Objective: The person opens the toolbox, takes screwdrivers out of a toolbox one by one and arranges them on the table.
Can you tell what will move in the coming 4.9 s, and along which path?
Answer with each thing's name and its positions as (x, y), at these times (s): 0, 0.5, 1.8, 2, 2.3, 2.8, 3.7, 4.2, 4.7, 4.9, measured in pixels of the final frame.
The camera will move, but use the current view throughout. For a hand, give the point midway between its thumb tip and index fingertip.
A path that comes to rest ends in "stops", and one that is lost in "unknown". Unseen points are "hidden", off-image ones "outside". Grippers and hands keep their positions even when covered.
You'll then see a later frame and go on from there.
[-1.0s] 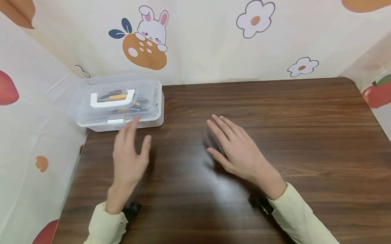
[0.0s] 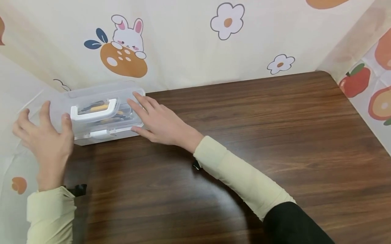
clear plastic toolbox with white handle: (103, 115) (103, 115) (141, 121) (150, 122) (165, 123) (187, 124) (211, 127) (211, 128) (215, 130) (215, 131)
left hand: (53, 108) (56, 108) (105, 119) (117, 121) (134, 123) (157, 126) (182, 131) (183, 131) (188, 139) (188, 141)
right hand: (128, 114) (118, 112) (171, 120) (181, 123) (199, 126) (222, 128) (249, 134) (249, 134) (254, 137) (255, 138)

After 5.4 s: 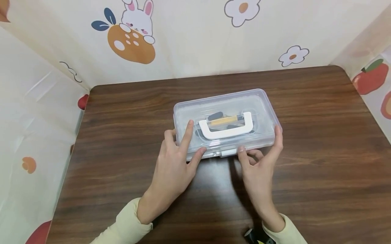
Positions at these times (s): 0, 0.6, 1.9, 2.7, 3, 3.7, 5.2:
left hand: (199, 135) (199, 136) (198, 135) (199, 135) (198, 135) (199, 134) (229, 176)
right hand: (260, 137) (257, 139) (234, 156) (245, 163) (265, 167) (248, 164) (293, 148)

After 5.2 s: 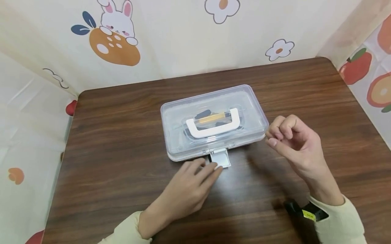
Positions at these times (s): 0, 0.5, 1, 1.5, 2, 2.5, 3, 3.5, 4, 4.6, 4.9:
clear plastic toolbox with white handle: (213, 123) (213, 124) (212, 124) (210, 122) (207, 121) (208, 120) (207, 116) (208, 114) stops
left hand: (217, 174) (217, 175) (213, 178) (199, 167) (175, 135) (170, 108) (163, 86) (160, 67) (159, 58) (158, 53) (157, 51)
right hand: (278, 142) (239, 130) (216, 142) (216, 138) (214, 117) (210, 91) (226, 77) (240, 95) (240, 122) (241, 128) (244, 135)

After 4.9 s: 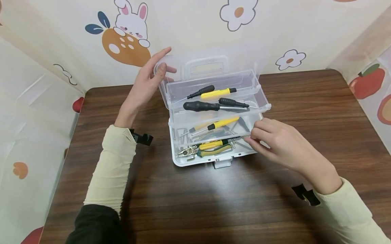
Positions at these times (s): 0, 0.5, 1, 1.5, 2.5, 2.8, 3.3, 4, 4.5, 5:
clear plastic toolbox with white handle: (216, 118) (215, 117) (215, 117) (213, 123) (210, 139) stops
yellow screwdriver with black collar: (219, 93) (219, 93) (219, 93) (219, 93) (219, 93) (219, 93) (219, 93) (219, 93) (200, 90) (203, 90)
left hand: (169, 55) (166, 63) (168, 72) (167, 85) (159, 106) (160, 113) (167, 120) stops
right hand: (254, 144) (253, 151) (251, 154) (248, 164) (248, 189) (250, 161) (237, 121) (209, 99) (208, 96) (210, 95)

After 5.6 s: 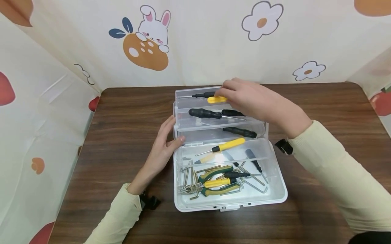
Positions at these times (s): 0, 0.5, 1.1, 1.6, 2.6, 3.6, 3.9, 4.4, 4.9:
yellow screwdriver with black collar: (224, 99) (265, 121) (302, 156) (301, 167) (292, 179) stops
right hand: (224, 101) (264, 124) (303, 159) (298, 169) (293, 159) (237, 146) (234, 148) (234, 145) (239, 143)

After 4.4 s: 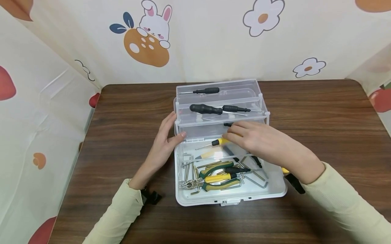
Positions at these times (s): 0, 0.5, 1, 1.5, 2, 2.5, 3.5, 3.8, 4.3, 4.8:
yellow screwdriver with black collar: (222, 141) (226, 138) (243, 138) (266, 140) (297, 143) (302, 146) (294, 150) stops
right hand: (234, 140) (239, 139) (259, 140) (285, 147) (309, 148) (313, 150) (302, 155) (303, 152) (295, 129) (237, 108)

